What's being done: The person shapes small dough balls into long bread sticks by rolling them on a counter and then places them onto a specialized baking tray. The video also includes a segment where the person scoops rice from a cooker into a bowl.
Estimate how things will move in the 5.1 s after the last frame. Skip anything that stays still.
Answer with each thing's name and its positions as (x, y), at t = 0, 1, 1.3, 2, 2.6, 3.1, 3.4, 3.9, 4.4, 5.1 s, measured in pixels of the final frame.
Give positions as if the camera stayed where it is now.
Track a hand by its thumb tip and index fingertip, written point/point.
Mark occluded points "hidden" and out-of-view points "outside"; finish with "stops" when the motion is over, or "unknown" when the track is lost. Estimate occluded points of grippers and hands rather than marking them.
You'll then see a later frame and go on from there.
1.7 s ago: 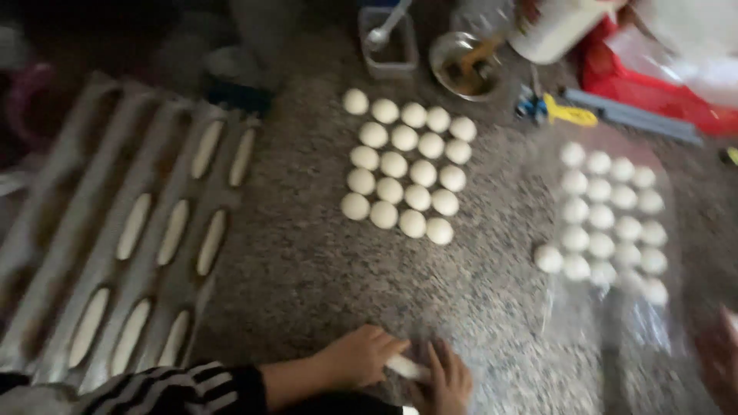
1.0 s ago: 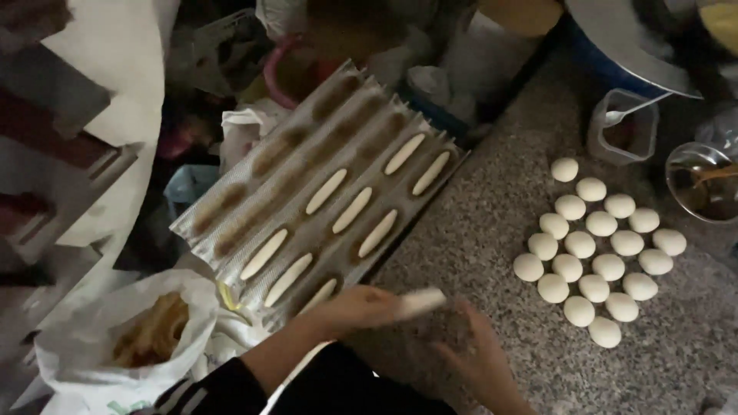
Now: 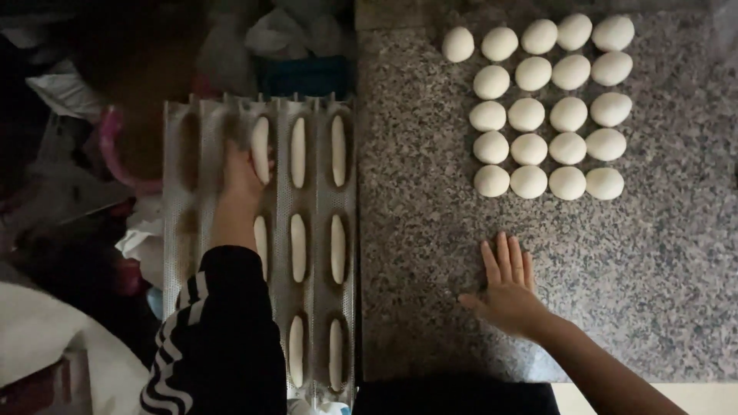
white dough piece: (458, 45) (458, 45) (458, 45) (459, 49) (519, 204) (693, 318) outside outside outside outside
left hand: (227, 143)/(261, 146) (248, 173)/(246, 178) (283, 150)/(283, 153) (462, 35)/(446, 47) (524, 199)/(508, 202) (715, 317)/(680, 322) outside/(706, 323) outside/(718, 278) outside outside
right hand: (456, 295)/(485, 243) (458, 295)/(483, 242) (458, 297)/(485, 241) (631, 295)/(640, 268) (642, 299)/(648, 272) outside/(686, 301) outside outside outside outside/(690, 339)

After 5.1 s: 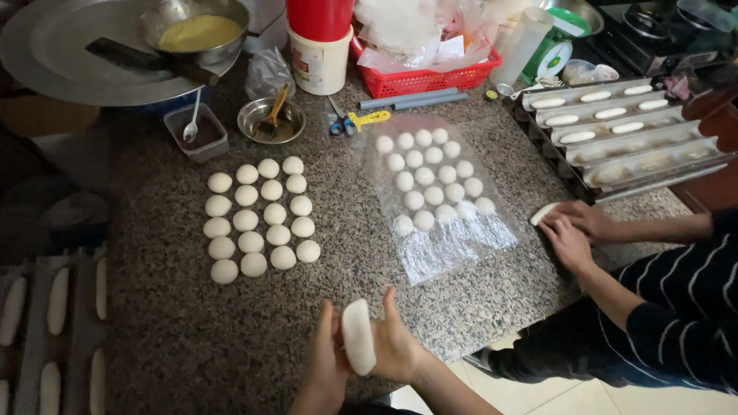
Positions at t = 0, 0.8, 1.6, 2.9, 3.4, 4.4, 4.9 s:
white dough piece: (359, 337) (341, 304) (346, 295) (343, 303) (340, 307) (340, 314) (334, 321)
left hand: (325, 302)/(362, 302) (320, 343)/(327, 340) (341, 312)/(344, 301) (333, 321)/(341, 314) (331, 324)/(342, 317) (324, 323)/(337, 311) (323, 337)/(335, 325)
right hand: (393, 286)/(325, 329) (337, 333)/(324, 347) (353, 331)/(351, 301) (351, 347)/(347, 313) (354, 351)/(346, 320) (361, 345)/(353, 316) (354, 358)/(344, 331)

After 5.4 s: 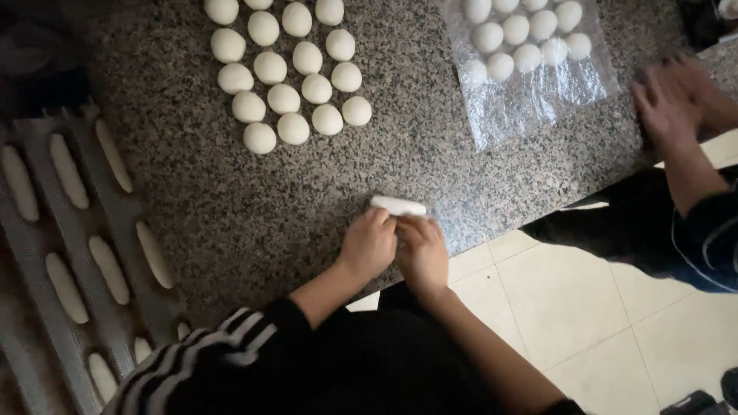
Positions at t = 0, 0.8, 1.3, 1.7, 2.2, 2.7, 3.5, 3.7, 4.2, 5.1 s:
white dough piece: (398, 206) hidden hidden hidden hidden (413, 227) (368, 243) (279, 292) outside (47, 414)
left hand: (392, 223)/(394, 214) (423, 164)/(402, 125) (426, 155)/(410, 114) (428, 197)/(409, 151) (435, 226)/(411, 168) (415, 255)/(411, 214) (358, 265)/(357, 251) (261, 311)/(272, 296) outside outside
right hand: (410, 241)/(398, 217) (399, 153)/(407, 118) (404, 145)/(416, 111) (404, 197)/(408, 149) (396, 229)/(402, 168) (420, 249)/(417, 213) (372, 253)/(362, 234) (310, 284)/(294, 245) (307, 287)/(301, 221) (303, 290)/(294, 221)

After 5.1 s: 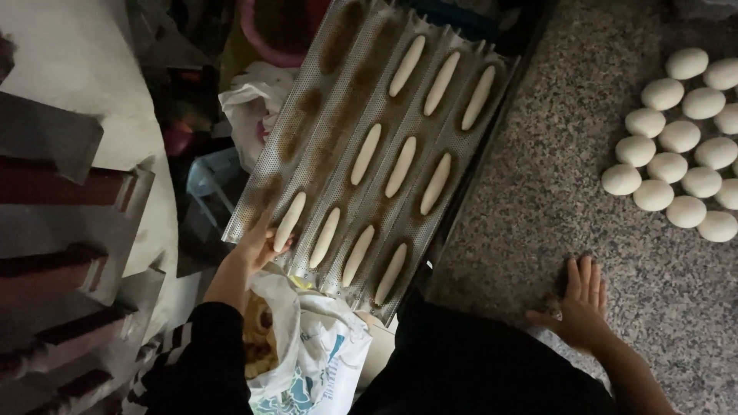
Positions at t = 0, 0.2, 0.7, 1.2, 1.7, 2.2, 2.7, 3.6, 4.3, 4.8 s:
white dough piece: (620, 180) (620, 180) (620, 180) (621, 174) (708, 287) outside outside outside outside outside
left hand: (272, 208)/(279, 222) (267, 224)/(279, 240) (323, 224)/(328, 233) (631, 164)/(608, 180) outside/(717, 271) outside outside outside outside/(731, 358) (677, 329)/(658, 312)
right hand: (527, 313)/(571, 258) (526, 311)/(571, 257) (525, 310)/(570, 261) (625, 319)/(660, 288) outside/(731, 302) outside outside outside outside (714, 379)/(714, 344)

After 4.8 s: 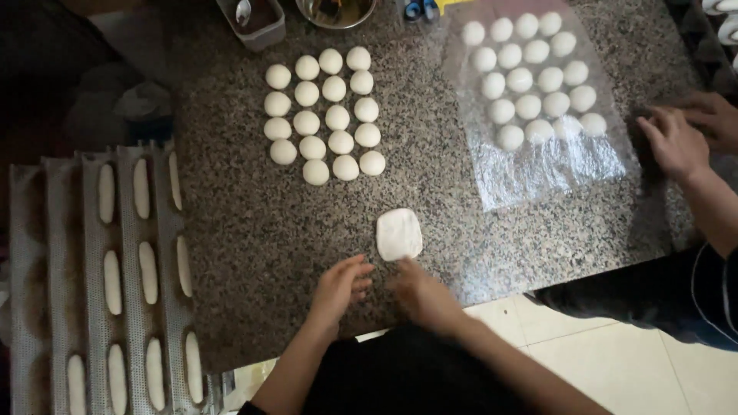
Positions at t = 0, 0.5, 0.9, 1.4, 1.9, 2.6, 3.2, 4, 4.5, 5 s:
white dough piece: (399, 235) (409, 242) (398, 219) (400, 210) (396, 212) (403, 231) (407, 238) (399, 239) (397, 241) (395, 244)
left hand: (359, 264)/(361, 256) (401, 229)/(399, 219) (402, 241)/(403, 224) (398, 238)/(395, 206) (399, 244)/(396, 220) (394, 239)/(397, 230) (396, 246)/(404, 229) (395, 264)/(406, 245) (393, 267)/(402, 245) (385, 270)/(398, 247)
right hand: (400, 282)/(389, 256) (418, 238)/(403, 207) (426, 249)/(411, 224) (421, 242)/(409, 206) (408, 240)/(401, 221) (418, 235)/(409, 228) (416, 256)/(406, 237) (410, 273)/(405, 246) (411, 269)/(403, 248) (411, 275)/(404, 254)

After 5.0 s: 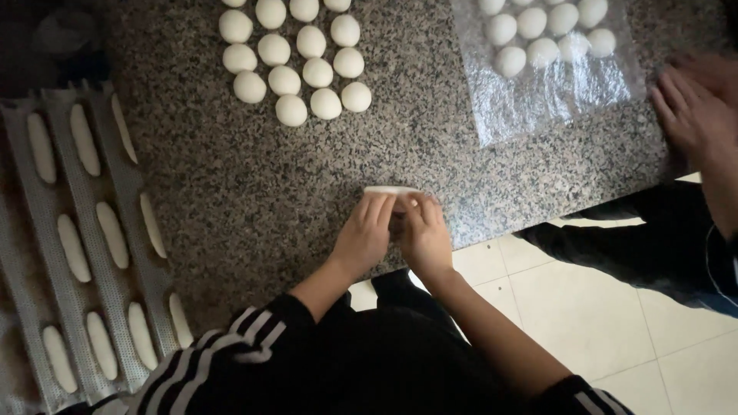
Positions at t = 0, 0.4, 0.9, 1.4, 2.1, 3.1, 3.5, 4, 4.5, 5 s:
white dough piece: (392, 193) (393, 200) (394, 207) hidden hidden hidden hidden (409, 234) (390, 240) (84, 260)
left hand: (382, 220)/(395, 195) (384, 226)/(394, 207) (383, 237)/(394, 215) (399, 193)/(389, 168) (400, 225)/(399, 178) (421, 150)/(406, 108) (416, 213)/(411, 159) (399, 259)/(408, 225) (374, 265)/(382, 236) (70, 297)/(87, 275)
right hand: (409, 224)/(400, 202) (406, 235)/(395, 210) (405, 248)/(395, 219) (390, 202)/(393, 174) (387, 221)/(390, 183) (407, 141)/(424, 103) (396, 214)/(396, 165) (413, 260)/(417, 220) (405, 248)/(396, 232) (329, 242)/(336, 204)

